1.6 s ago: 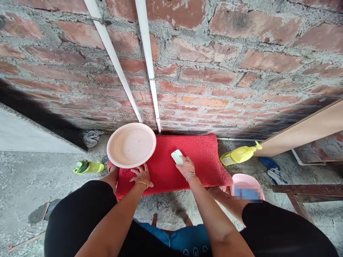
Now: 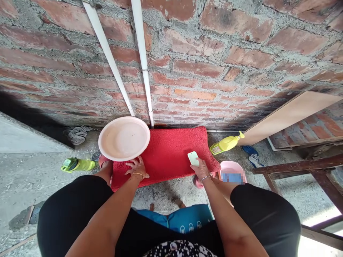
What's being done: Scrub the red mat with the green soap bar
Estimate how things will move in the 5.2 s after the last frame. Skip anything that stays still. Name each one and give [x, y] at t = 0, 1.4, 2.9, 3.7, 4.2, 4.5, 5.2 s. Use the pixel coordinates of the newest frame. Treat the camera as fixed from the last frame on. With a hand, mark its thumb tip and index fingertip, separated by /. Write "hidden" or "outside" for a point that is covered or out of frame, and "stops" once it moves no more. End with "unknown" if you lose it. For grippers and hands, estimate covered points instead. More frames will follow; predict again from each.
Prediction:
pale green soap bar: [193, 158] [192, 166] [190, 136] [160, 135] [180, 135] [174, 139] [165, 131]
right hand: [193, 165]/[197, 159] [195, 175]/[194, 164] [188, 142]/[193, 136] [161, 142]/[163, 135] [178, 141]/[183, 136] [174, 145]/[176, 139] [165, 138]/[167, 132]

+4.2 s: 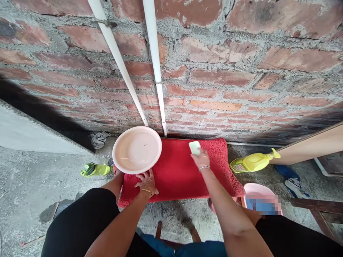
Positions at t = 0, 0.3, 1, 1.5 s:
pale green soap bar: [195, 148] [188, 151] [178, 142] [225, 149]
right hand: [192, 155]/[198, 149] [188, 159]/[190, 152] [178, 150]/[180, 143] [219, 152]/[227, 151]

